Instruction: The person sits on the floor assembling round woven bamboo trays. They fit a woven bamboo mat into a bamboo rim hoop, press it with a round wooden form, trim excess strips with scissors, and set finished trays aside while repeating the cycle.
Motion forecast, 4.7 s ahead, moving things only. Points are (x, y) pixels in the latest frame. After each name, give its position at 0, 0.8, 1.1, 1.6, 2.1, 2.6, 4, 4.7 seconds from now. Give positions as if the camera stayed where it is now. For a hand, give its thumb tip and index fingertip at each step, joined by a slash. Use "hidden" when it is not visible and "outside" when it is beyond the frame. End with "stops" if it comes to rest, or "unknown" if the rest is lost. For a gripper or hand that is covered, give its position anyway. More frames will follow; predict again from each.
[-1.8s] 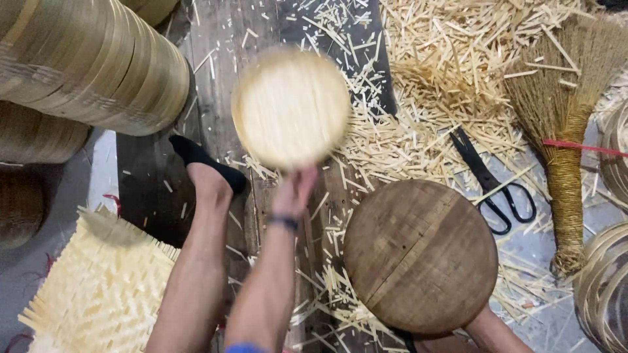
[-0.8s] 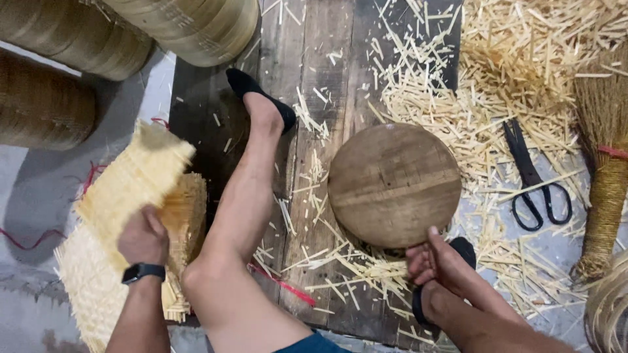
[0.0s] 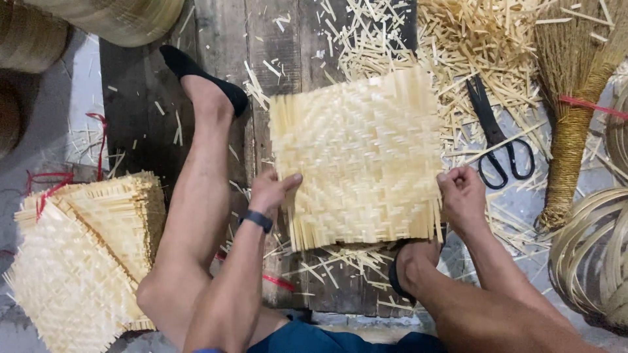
square woven bamboo mat: (355, 159) (399, 179) (360, 162) (347, 153) (354, 148) stops
thin bamboo rim hoop: hidden hidden hidden outside outside (421, 254) (339, 180) (345, 143)
left hand: (295, 176)/(270, 169) (365, 222)/(365, 223) (295, 171)/(286, 164) (295, 169)/(284, 164) (307, 145)/(272, 118) (301, 173)/(343, 191) (231, 168)/(249, 179) (250, 141)/(265, 144)
right hand: (440, 175)/(446, 177) (359, 202)/(358, 168) (359, 203)/(357, 170) outside outside (543, 145)/(530, 154) (440, 98)/(425, 122) (452, 114)/(431, 118)

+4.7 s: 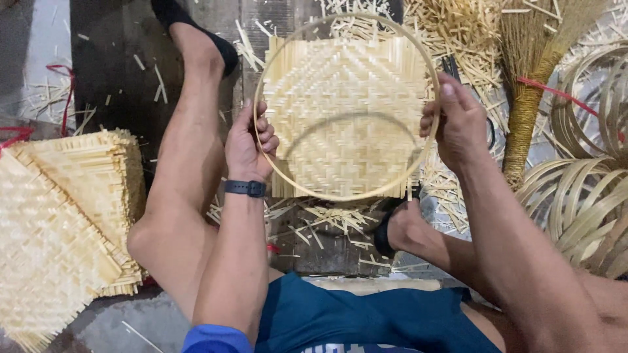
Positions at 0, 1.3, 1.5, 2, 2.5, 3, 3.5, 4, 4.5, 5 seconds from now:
square woven bamboo mat: (345, 116) (345, 116) (345, 116) (347, 111) (355, 112) (354, 124) (353, 121) (344, 111) (340, 135) (355, 135)
thin bamboo rim hoop: (346, 107) (347, 118) (348, 128) (354, 120) (359, 117) (354, 128) (353, 123) (344, 114) (340, 136) (357, 133)
left hand: (248, 101)/(263, 106) (279, 123)/(277, 120) (280, 127)/(276, 119) (314, 79)/(303, 63) (346, 59)/(347, 56) (342, 61)/(332, 75) (308, 69)/(305, 89) (253, 85)/(251, 85) (268, 110)/(280, 118) (283, 101)/(298, 106)
right hand: (447, 82)/(426, 88) (413, 115)/(418, 110) (415, 114)/(421, 111) (359, 148)/(371, 116) (347, 115)/(347, 98) (388, 50)/(388, 60) (405, 67)/(404, 96) (508, 33)/(514, 60) (408, 118)/(393, 131) (435, 111)/(410, 122)

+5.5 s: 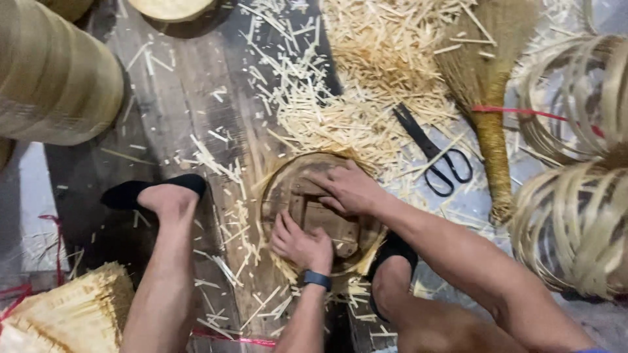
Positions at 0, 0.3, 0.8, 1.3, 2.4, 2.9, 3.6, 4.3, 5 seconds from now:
black scissors: (433, 152) (433, 152) (429, 159) (420, 196) (384, 169) (392, 171) (367, 175) (391, 173) (356, 167)
left hand: (315, 229)/(281, 213) (304, 239)/(292, 208) (350, 202)/(295, 194) (355, 209)/(319, 175) (352, 223)/(325, 179) (342, 247)/(340, 194) (359, 218)/(315, 198) (347, 252)/(328, 204) (326, 260)/(336, 221)
right hand: (323, 206)/(309, 174) (328, 214)/(314, 182) (445, 186)/(454, 165) (413, 216)/(435, 208) (399, 180)/(411, 170) (407, 177)/(420, 173) (384, 188)/(400, 177) (403, 176)/(411, 171) (377, 179)/(396, 168)

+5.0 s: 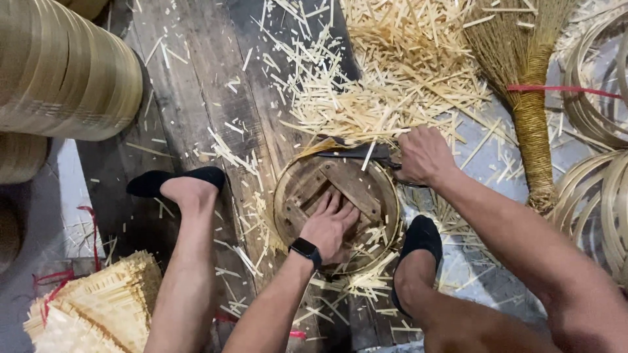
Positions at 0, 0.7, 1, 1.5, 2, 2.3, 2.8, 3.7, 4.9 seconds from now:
black scissors: (379, 154) (412, 160) (383, 163) (374, 159) (374, 155) (398, 160) (388, 161) (430, 138) (430, 138)
left hand: (345, 250)/(355, 210) (366, 230)/(345, 180) (365, 240)/(351, 185) (342, 252)/(363, 205) (370, 225)/(334, 191) (365, 241)/(344, 198) (342, 263)/(348, 214) (340, 157)/(333, 159) (278, 251)/(278, 251)
right hand: (401, 168)/(422, 155) (428, 170)/(438, 165) (400, 172)/(411, 153) (396, 172)/(414, 162) (396, 163)/(408, 148) (413, 166)/(428, 155) (408, 169)/(424, 153) (382, 191)/(385, 194) (381, 220)/(386, 217)

